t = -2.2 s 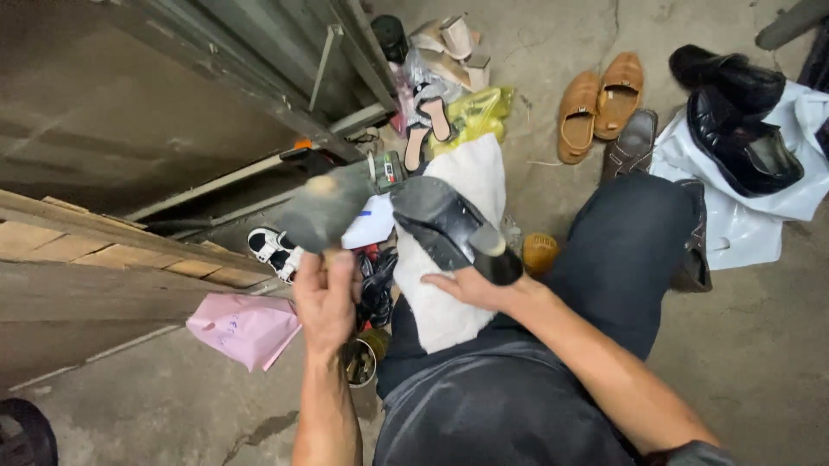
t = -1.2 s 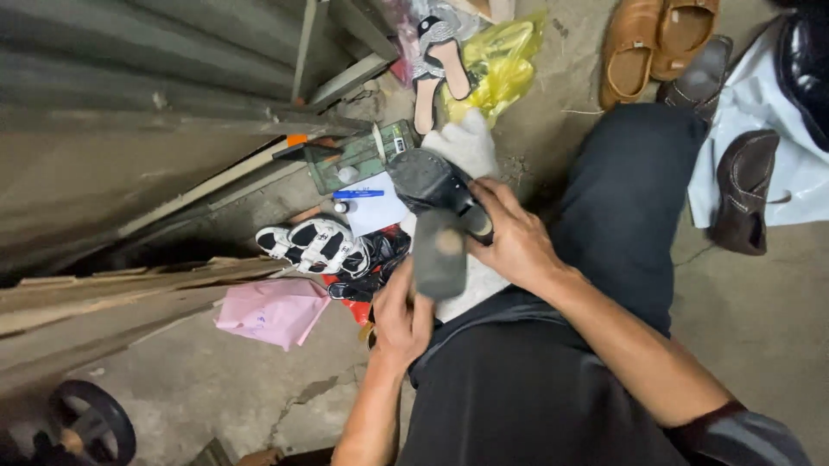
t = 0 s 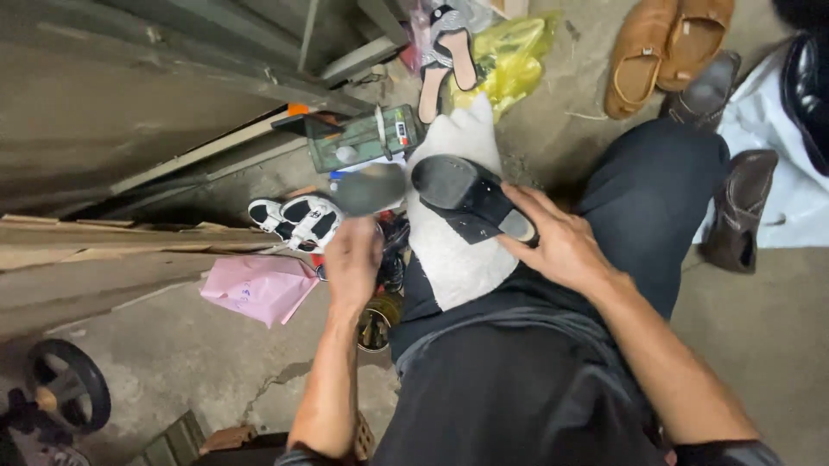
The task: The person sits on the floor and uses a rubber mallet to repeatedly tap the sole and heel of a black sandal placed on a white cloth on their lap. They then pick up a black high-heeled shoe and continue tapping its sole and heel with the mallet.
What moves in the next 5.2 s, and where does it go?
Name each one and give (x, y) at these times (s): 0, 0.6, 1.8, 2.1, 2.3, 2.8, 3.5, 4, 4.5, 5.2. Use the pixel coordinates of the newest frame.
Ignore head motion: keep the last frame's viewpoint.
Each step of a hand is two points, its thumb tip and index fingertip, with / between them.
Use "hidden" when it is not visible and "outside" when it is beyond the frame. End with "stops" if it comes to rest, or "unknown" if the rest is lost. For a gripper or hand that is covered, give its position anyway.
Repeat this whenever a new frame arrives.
rubber mallet with wooden handle: (368, 192) (345, 192) (394, 213) (377, 189) (404, 198) (388, 187) (390, 181) (404, 191) (416, 191) (457, 225)
black perforated mule sandal: (471, 199) (472, 202) (465, 198) (465, 211) (468, 211) (464, 213) (469, 205) (478, 225) (480, 215) (501, 221)
left hand: (370, 221)/(379, 243) (365, 235)/(374, 251) (383, 245)/(382, 257) (368, 223)/(382, 249) (393, 221)/(404, 218) (381, 223)/(397, 235) (385, 215)/(400, 230) (395, 222)/(407, 203) (411, 219)/(413, 206) (428, 249)/(437, 217)
right hand: (502, 238)/(500, 184) (511, 230)/(494, 174) (458, 174)/(475, 93) (469, 176)/(479, 97) (472, 181)/(484, 111) (437, 263)/(488, 178) (470, 259)/(480, 188) (497, 267)/(473, 191) (487, 249)/(482, 181) (490, 242)/(494, 192)

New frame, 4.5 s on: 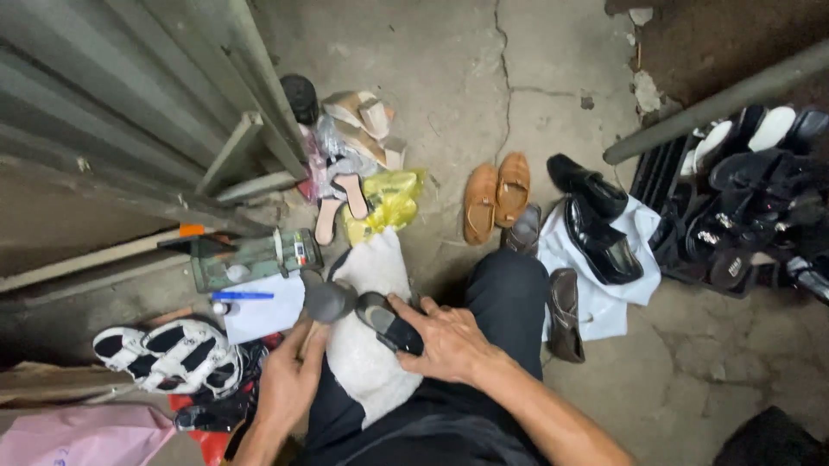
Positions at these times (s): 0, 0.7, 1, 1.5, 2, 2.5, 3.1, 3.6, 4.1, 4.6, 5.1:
rubber mallet with wooden handle: (328, 304) (373, 332) (373, 321) (334, 333) (349, 340) (360, 321) (347, 336) (347, 334) (359, 351) (312, 363) (329, 346)
black perforated mule sandal: (389, 324) (406, 329) (410, 327) (387, 325) (391, 326) (377, 297) (392, 312) (392, 294) (395, 300) (385, 282) (375, 289)
left hand: (324, 331)/(323, 319) (347, 358)/(356, 325) (364, 345)/(358, 319) (327, 365)/(332, 374) (339, 376)/(333, 403) (356, 345)/(367, 347) (344, 363)/(332, 391) (343, 364)/(340, 381) (351, 380)/(355, 384) (310, 399)/(308, 415) (318, 385)/(296, 418)
right hand: (397, 355)/(388, 294) (399, 348)/(398, 304) (418, 375)/(423, 300) (399, 368)/(405, 306) (400, 372)/(410, 309) (378, 352)/(400, 291) (416, 332)/(409, 298) (404, 314)/(419, 273) (403, 299)/(416, 276) (391, 289)/(414, 270) (392, 259)/(396, 228)

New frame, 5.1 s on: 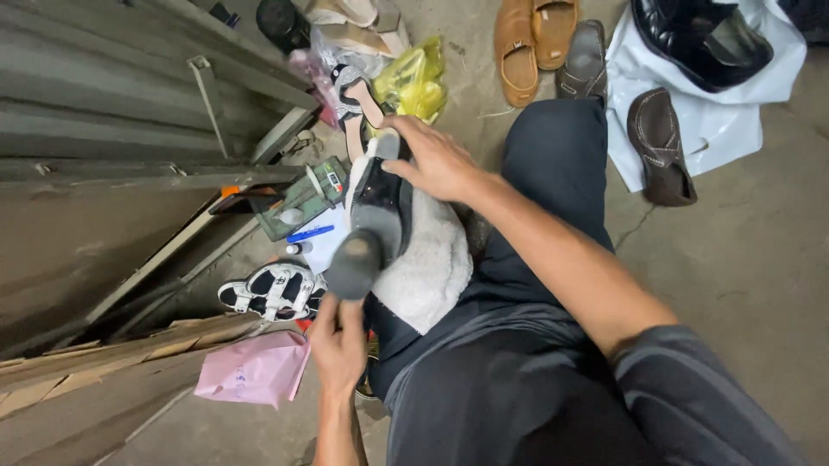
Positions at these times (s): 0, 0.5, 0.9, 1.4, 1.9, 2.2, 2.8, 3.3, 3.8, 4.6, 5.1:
rubber mallet with wooden handle: (354, 265) (357, 247) (350, 254) (371, 261) (425, 233) (439, 228) stops
black perforated mule sandal: (381, 201) (402, 215) (395, 227) (468, 175) (442, 211) (389, 196) (288, 264) (193, 371) (307, 341) (320, 340) (311, 336)
left hand: (352, 301)/(339, 331) (357, 277)/(364, 285) (351, 284)/(360, 287) (363, 297)/(344, 283) (397, 278)/(382, 258) (403, 269)/(397, 253) (354, 292)/(352, 270) (263, 360)/(256, 363) (321, 340)/(333, 345) (340, 338)/(338, 344) (350, 322)/(329, 339)
right hand: (387, 164)/(381, 129) (437, 204)/(448, 172) (442, 217)/(461, 184) (512, 184)/(488, 212) (497, 202)/(481, 232) (454, 197)/(437, 208) (377, 241)/(383, 264) (370, 257)/(366, 220) (502, 183)/(509, 154) (511, 192)/(530, 163) (517, 190)/(541, 161)

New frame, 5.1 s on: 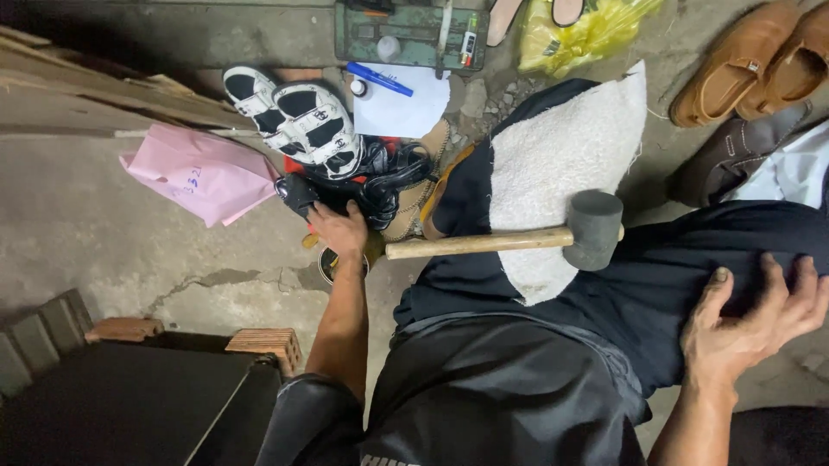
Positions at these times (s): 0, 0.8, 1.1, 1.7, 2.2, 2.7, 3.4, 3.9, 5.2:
rubber mallet with wooden handle: (586, 230) (586, 230) (586, 230) (586, 230) (586, 230) (586, 230) (586, 230) (550, 242) (541, 176)
black strappy high-heeled shoe: (398, 171) (404, 169) (410, 179) (378, 185) (426, 175) (627, 179) (703, 277) outside (634, 153)
left hand: (349, 201)/(313, 202) (378, 189)/(379, 173) (399, 192)/(396, 187) (367, 204)/(370, 198) (411, 198)/(414, 183) (535, 184)/(539, 157) (636, 206)/(630, 190) (592, 269)/(566, 253) (537, 212)/(545, 192)
right hand: (727, 271)/(766, 258) (740, 276)/(776, 270) (746, 283)/(779, 275) (745, 281)/(766, 269) (747, 282)/(772, 271) (822, 281)/(819, 231) (730, 275)/(702, 278) (738, 296)/(791, 267) (590, 234)/(640, 185)

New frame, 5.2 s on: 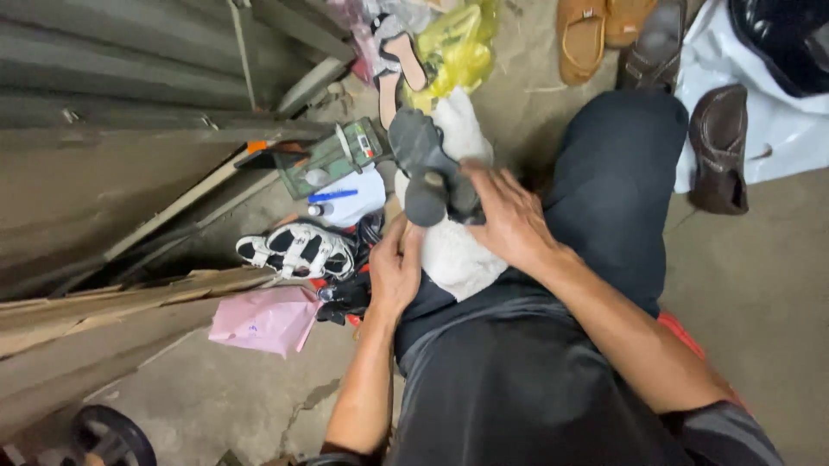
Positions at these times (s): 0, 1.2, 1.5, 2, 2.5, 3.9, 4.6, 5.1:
rubber mallet with wooden handle: (426, 201) (369, 175) (352, 157) (403, 179) (387, 166) (380, 198) (373, 167) (333, 163)
black strappy high-heeled shoe: (430, 158) (445, 198) (439, 196) (437, 192) (437, 195) (434, 186) stops
left hand: (415, 230)/(417, 213) (367, 201)/(368, 193) (357, 189)/(370, 203) (403, 209)/(395, 197) (380, 212)/(385, 233) (380, 230)/(386, 251) (370, 194)/(387, 219) (340, 197)/(356, 208)
right hand: (465, 224)/(463, 172) (499, 232)/(487, 210) (494, 223)/(469, 199) (477, 225)/(456, 185) (479, 227)/(462, 187) (460, 229)/(466, 192) (476, 231)/(466, 200) (469, 225)/(472, 197)

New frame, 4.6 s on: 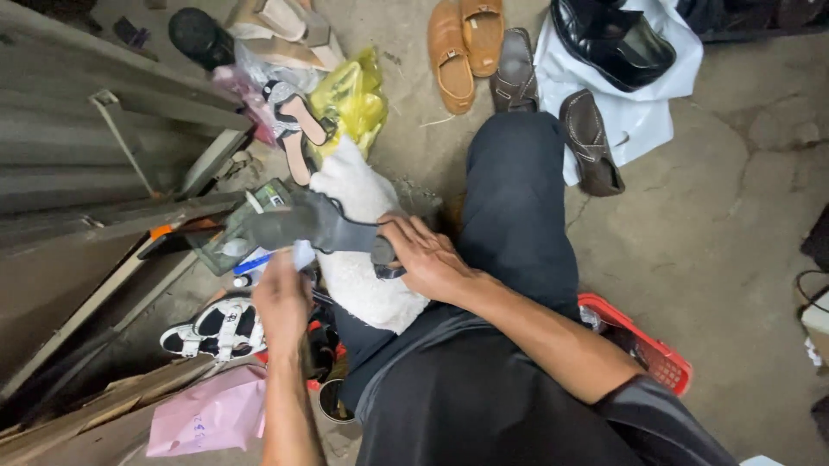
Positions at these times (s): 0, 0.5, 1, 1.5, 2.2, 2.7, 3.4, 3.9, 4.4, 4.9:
rubber mallet with wooden handle: (281, 228) (238, 234) (268, 245) (320, 255) (351, 264) (349, 291) (299, 277) (322, 263) (318, 264) (314, 273)
black strappy high-heeled shoe: (342, 232) (345, 233) (353, 235) (356, 234) (347, 229) (346, 229) (373, 246) (372, 237) (374, 234) (380, 210)
left hand: (282, 255)/(305, 275) (252, 265)/(271, 272) (276, 277)/(292, 285) (320, 289)/(321, 275) (346, 296)/(338, 275) (339, 322)/(341, 303) (301, 318)/(308, 337) (323, 292)/(337, 303) (321, 292)/(334, 306) (321, 303)/(328, 321)
right hand: (396, 265)/(380, 238) (388, 260)/(384, 234) (418, 254)/(389, 236) (394, 259)/(387, 235) (401, 265)/(389, 239) (398, 271)/(390, 238) (437, 275)/(414, 250) (433, 255)/(414, 214) (430, 258)/(446, 197) (408, 188)/(428, 152)

